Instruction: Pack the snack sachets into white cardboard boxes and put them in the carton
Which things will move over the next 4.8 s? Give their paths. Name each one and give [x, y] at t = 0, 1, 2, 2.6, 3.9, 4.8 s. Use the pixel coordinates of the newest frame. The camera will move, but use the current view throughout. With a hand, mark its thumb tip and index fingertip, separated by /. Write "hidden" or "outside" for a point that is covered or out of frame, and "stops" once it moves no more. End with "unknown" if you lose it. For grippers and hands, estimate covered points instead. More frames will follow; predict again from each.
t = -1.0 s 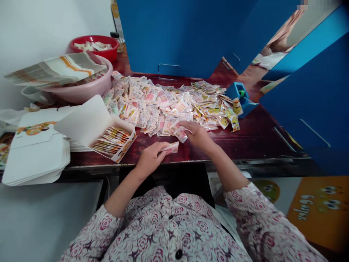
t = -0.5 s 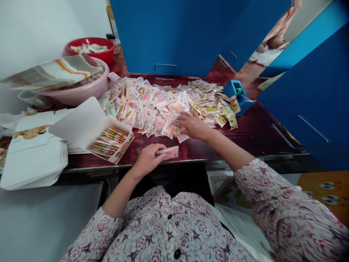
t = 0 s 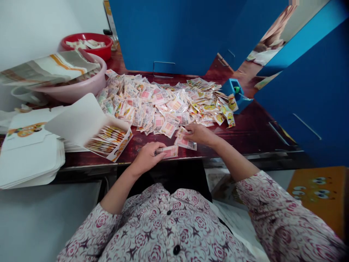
pink snack sachet: hidden [166, 131] [163, 138] hidden hidden hidden
pink snack sachet: hidden hidden [176, 125] [176, 125] [176, 125] [176, 133]
right hand: [184, 135]/[185, 134] [171, 131]/[165, 128] [170, 141]/[169, 138] [169, 143]/[165, 142] [173, 132]/[171, 136] [177, 134]/[176, 128]

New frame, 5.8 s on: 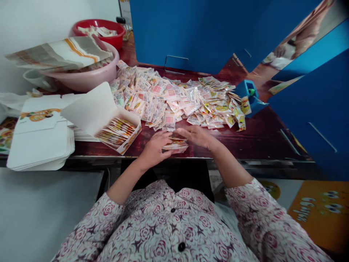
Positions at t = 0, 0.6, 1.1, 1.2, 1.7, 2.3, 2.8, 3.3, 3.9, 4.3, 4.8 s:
pink snack sachet: [170, 120] [177, 124] hidden hidden hidden hidden hidden hidden hidden hidden hidden
left hand: [174, 150]/[175, 146] [173, 149]/[173, 135] [174, 149]/[174, 137] [175, 149]/[174, 137] [174, 149]/[174, 140] [174, 148]/[173, 136] [174, 150]/[173, 136] [173, 150]/[174, 133] stops
right hand: [177, 129]/[176, 138] [177, 123]/[177, 124] unknown

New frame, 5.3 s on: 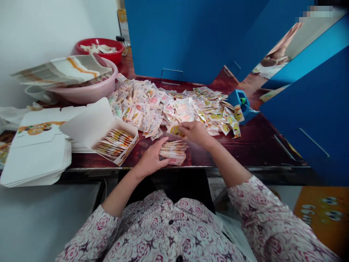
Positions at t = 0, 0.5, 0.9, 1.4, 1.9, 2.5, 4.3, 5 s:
white cardboard box with lid: [114, 142] [114, 142] [114, 142] [114, 142] [114, 142] [114, 142] hidden [122, 144]
stack of snack sachets: [174, 152] [174, 152] [175, 153] [174, 152] [174, 151] [174, 150] [124, 129] hidden
left hand: [171, 159]/[169, 137] [171, 159]/[168, 135] [171, 159]/[168, 136] [172, 159]/[166, 132] [172, 159]/[166, 133] [173, 161]/[164, 131] unknown
right hand: [178, 126]/[177, 131] [182, 122]/[177, 119] [182, 122]/[184, 124] [180, 120]/[177, 119] [178, 113]/[181, 116] [188, 131]/[178, 130] [114, 138]/[122, 122] unknown

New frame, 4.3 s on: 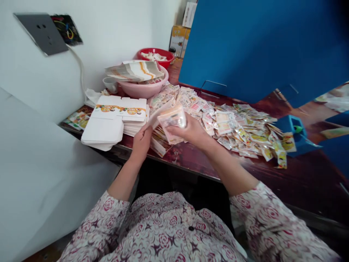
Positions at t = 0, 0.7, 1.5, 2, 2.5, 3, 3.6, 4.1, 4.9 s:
white cardboard box with lid: hidden [164, 136] [181, 139] [181, 140] [183, 138] [184, 140] [184, 143] stops

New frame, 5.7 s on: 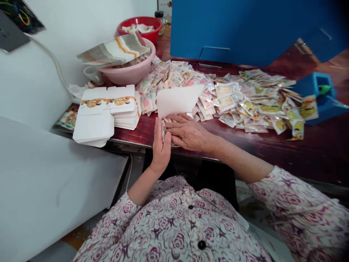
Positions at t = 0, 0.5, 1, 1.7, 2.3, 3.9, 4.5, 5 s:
white cardboard box with lid: [176, 126] [178, 126] [177, 126] [176, 125] [175, 127] [179, 127] [179, 128] [185, 127]
left hand: [169, 133]/[160, 117] [168, 134]/[168, 118] [167, 134]/[161, 119] [171, 140]/[170, 124] [158, 134]/[159, 120] unknown
right hand: [169, 137]/[162, 136] [174, 134]/[165, 133] [170, 135]/[161, 134] [170, 132]/[163, 129] [168, 138]/[162, 138] [186, 114]/[183, 114] [197, 118]/[188, 111] [170, 118]/[161, 119]

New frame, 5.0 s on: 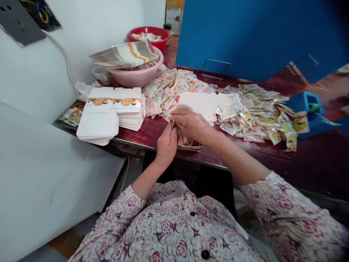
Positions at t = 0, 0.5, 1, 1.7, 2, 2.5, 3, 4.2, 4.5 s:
white cardboard box with lid: [190, 131] [189, 133] [192, 132] [191, 133] [191, 132] [189, 134] [191, 139] [193, 130] [192, 129]
left hand: [176, 128]/[175, 119] [170, 132]/[172, 130] [177, 135]/[178, 132] [173, 136]/[175, 129] [175, 125]/[174, 126] [178, 123]/[178, 118] [178, 152]/[190, 140] [197, 143]/[197, 131] [194, 142]/[198, 131]
right hand: [175, 121]/[167, 122] [175, 119]/[174, 122] [178, 119]/[177, 124] [180, 121]/[175, 125] [224, 117]/[222, 112] [204, 124]/[199, 121] [207, 146]/[195, 132] [201, 144]/[194, 130] [200, 140]/[194, 131]

